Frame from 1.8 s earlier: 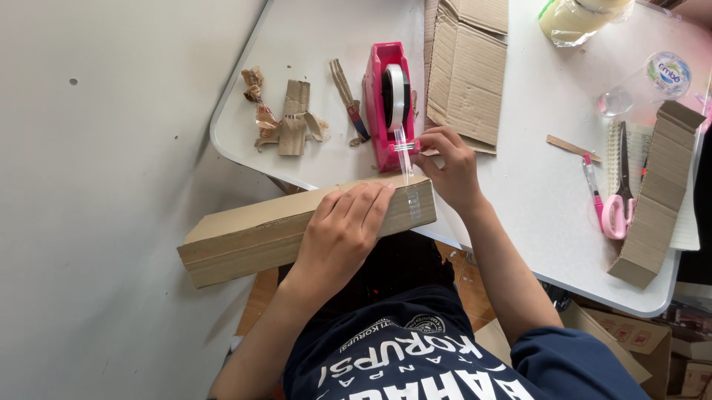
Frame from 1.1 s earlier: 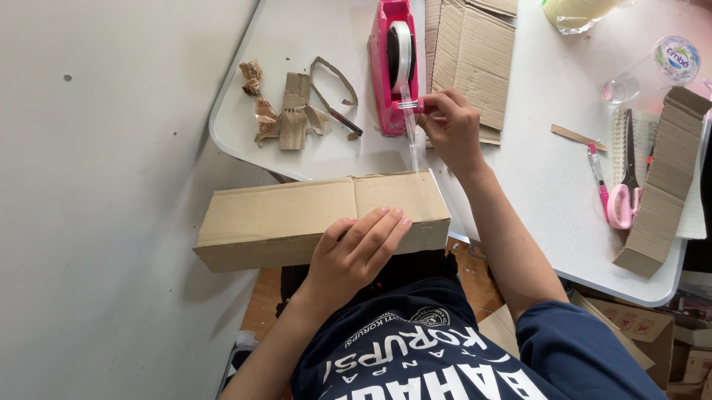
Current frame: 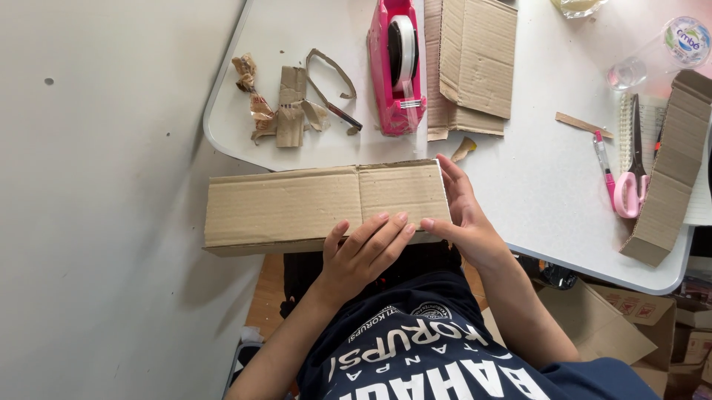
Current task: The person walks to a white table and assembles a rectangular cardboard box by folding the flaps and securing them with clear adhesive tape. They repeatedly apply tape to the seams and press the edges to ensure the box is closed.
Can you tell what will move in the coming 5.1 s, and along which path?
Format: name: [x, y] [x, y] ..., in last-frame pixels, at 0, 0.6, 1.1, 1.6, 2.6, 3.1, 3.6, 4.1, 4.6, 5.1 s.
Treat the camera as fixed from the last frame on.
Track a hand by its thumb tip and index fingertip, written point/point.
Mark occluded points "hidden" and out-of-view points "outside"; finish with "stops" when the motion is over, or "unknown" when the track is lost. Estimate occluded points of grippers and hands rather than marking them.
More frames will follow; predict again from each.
long cardboard box: [327, 207] [322, 209] [322, 207] [321, 207] [325, 206] [325, 207] [326, 205] [324, 205] [338, 215] [346, 229]
left hand: [395, 239]/[414, 223] [391, 241]/[407, 227] [387, 242]/[406, 229] [389, 243]/[407, 228] [390, 242]/[408, 226] [420, 238]/[410, 204] [401, 163]/[396, 160] [407, 233]/[392, 153] [390, 241]/[402, 154] [394, 264]/[431, 181]
right hand: [420, 224]/[439, 155] [411, 223]/[431, 158] [411, 210]/[430, 157] [412, 185]/[430, 155] [416, 168]/[415, 158] [412, 170]/[417, 144] [439, 149]/[439, 132] [416, 111]/[420, 96] [417, 109]/[420, 104] [416, 107]/[418, 102]

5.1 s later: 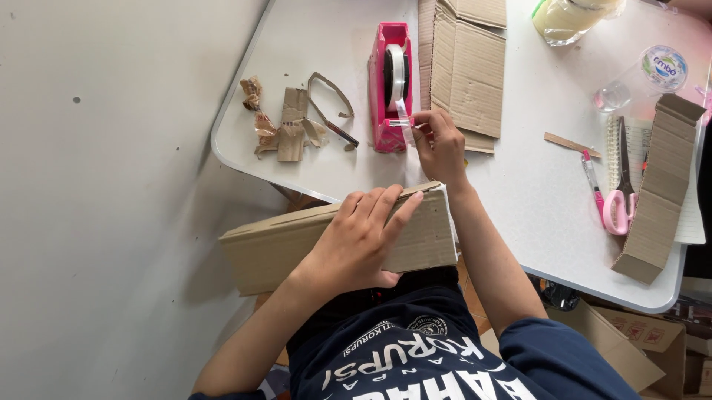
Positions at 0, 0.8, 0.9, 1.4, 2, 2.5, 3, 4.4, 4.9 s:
long cardboard box: [339, 239] [320, 214] [325, 214] [329, 227] [320, 230] [328, 237] [335, 249] [332, 240] [334, 243]
left hand: [386, 274]/[419, 194] [395, 235]/[418, 220] [398, 237]/[419, 221] [404, 261]/[399, 202] [375, 244]/[390, 187] [389, 261]/[393, 193] [398, 272]/[397, 199] [393, 228]/[407, 208] [390, 229]/[406, 208]
right hand: [410, 126]/[412, 121] [455, 162]/[424, 148] [454, 192]/[418, 166] [469, 189]/[423, 179] [419, 209]/[410, 178] [436, 201]/[419, 182] [445, 196]/[420, 185] [446, 163]/[434, 162] [413, 145]/[413, 168]

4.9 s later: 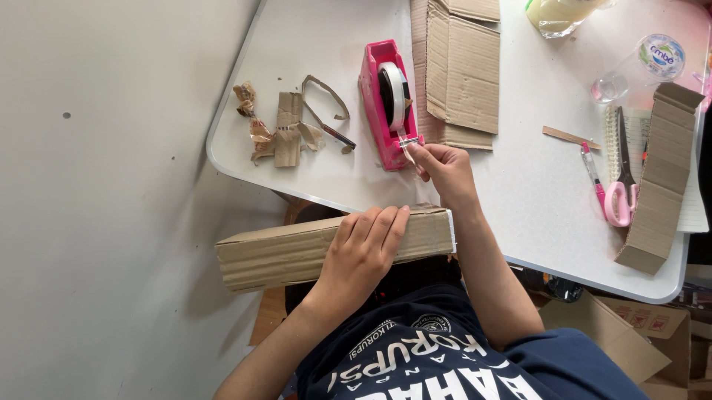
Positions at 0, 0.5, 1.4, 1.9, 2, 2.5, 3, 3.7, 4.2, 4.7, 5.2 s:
long cardboard box: [335, 247] [336, 246] [334, 245] [334, 246] [334, 244] [335, 225] [333, 213] stops
left hand: [391, 230]/[406, 209] [391, 229]/[405, 206] [382, 231]/[403, 208] [380, 236]/[403, 208] [380, 234]/[403, 206] [397, 245]/[414, 234] [396, 241]/[409, 230] [397, 239]/[410, 230] [399, 238]/[411, 228] [414, 229]/[428, 223] [421, 231]/[430, 224]
right hand: [410, 144]/[412, 167] [404, 149]/[408, 155] [412, 151]/[417, 156] [411, 151]/[416, 155] [414, 152]/[421, 156] [447, 166]/[444, 164] [429, 169]/[428, 171] [420, 177]/[421, 179] [420, 180]/[421, 180] stops

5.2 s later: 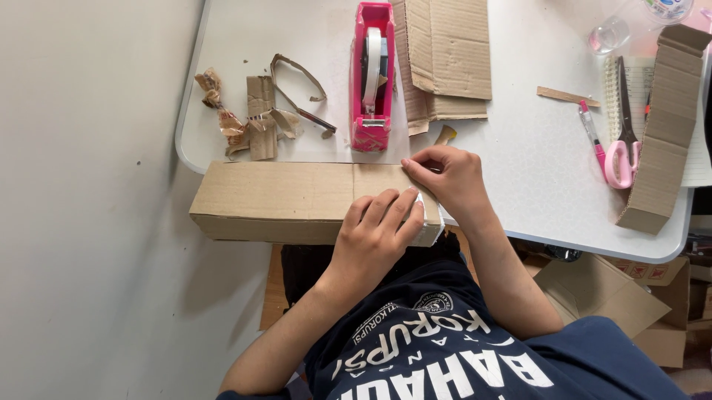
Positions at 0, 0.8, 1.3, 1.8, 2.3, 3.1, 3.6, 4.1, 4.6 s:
long cardboard box: [317, 203] [316, 202] [310, 197] [326, 176] [422, 164] stops
left hand: [411, 215]/[420, 207] [393, 220]/[418, 204] [393, 223]/[421, 194] [389, 223]/[398, 153] [371, 203]/[348, 146] [325, 97]/[326, 80] [519, 150]/[538, 126] [382, 134]/[381, 140] [324, 84]/[324, 81]
right hand: [406, 164]/[407, 163] [414, 138]/[411, 140] [408, 147]/[397, 157] [421, 211]/[426, 158] [521, 189]/[518, 125] [507, 158]/[520, 163] [571, 158]/[557, 141] [452, 173]/[435, 153] [401, 53]/[420, 35]

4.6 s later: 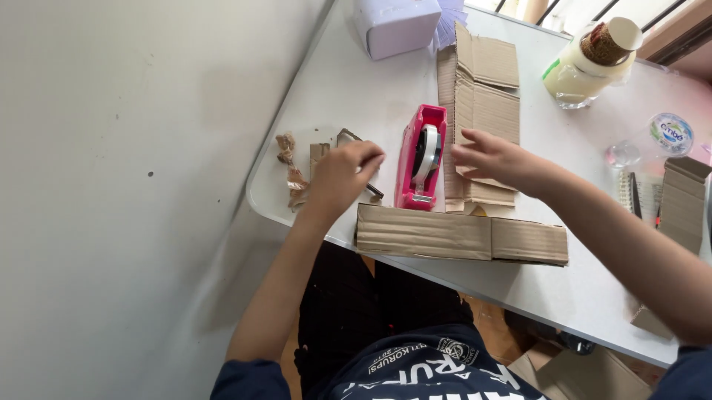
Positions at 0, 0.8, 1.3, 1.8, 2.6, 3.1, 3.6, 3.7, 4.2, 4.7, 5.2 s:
long cardboard box: [461, 236] [461, 236] [461, 236] [461, 236] [444, 226] [430, 225] [435, 228] [435, 242] [433, 241] [429, 238] [432, 233]
pink tape dispenser: [422, 158] [403, 125] [405, 127] [405, 128] [408, 136] stops
clear adhesive tape strip: hidden hidden [416, 144] [462, 208] [451, 210] [450, 219] [443, 227] [444, 223] [439, 227] [433, 241] [429, 245]
left hand: [384, 160]/[383, 157] [400, 153]/[399, 148] [411, 168]/[410, 165] [412, 164]/[409, 163] [415, 259]/[417, 205] [413, 255]/[402, 197] [421, 239]/[401, 199] [426, 247]/[402, 213] [438, 259]/[427, 215] [426, 283]/[423, 214] [428, 274]/[418, 205]
right hand: [453, 149]/[466, 134] [431, 146]/[429, 148] [420, 140]/[422, 151] [489, 246]/[490, 264] [496, 284]/[484, 291] [487, 292]/[478, 301] [472, 300]/[463, 309] [476, 298]/[467, 306] [477, 295]/[466, 303] [455, 301]/[450, 311] [452, 291]/[452, 311]

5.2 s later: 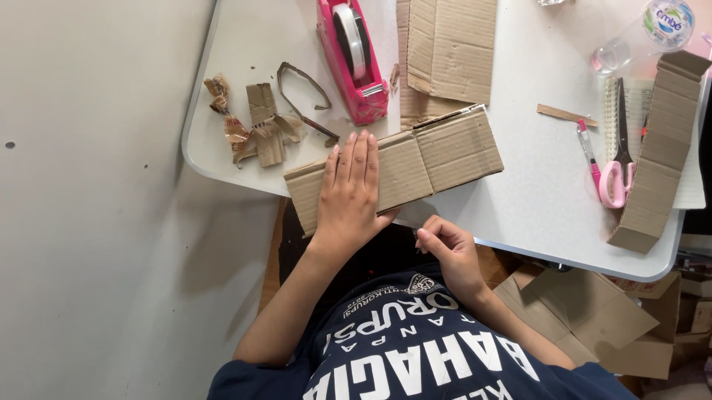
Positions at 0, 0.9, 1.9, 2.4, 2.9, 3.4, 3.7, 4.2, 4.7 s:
long cardboard box: [394, 169] [396, 171] [411, 171] [412, 166] [415, 166] [416, 161] stops
clear adhesive tape strip: [393, 183] [397, 202] [401, 176] [403, 171] [401, 165] stops
left hand: [396, 214]/[375, 140] [399, 218]/[375, 143] [382, 217]/[387, 164] [377, 207]/[388, 155] [389, 207]/[377, 134] [391, 208]/[374, 130] [387, 204]/[409, 155] stops
right hand: [420, 229]/[421, 249] [425, 231]/[422, 243] [434, 233]/[427, 248] [431, 233]/[430, 252] [446, 233]/[440, 248] [444, 233]/[438, 249] [445, 228]/[439, 244] stops

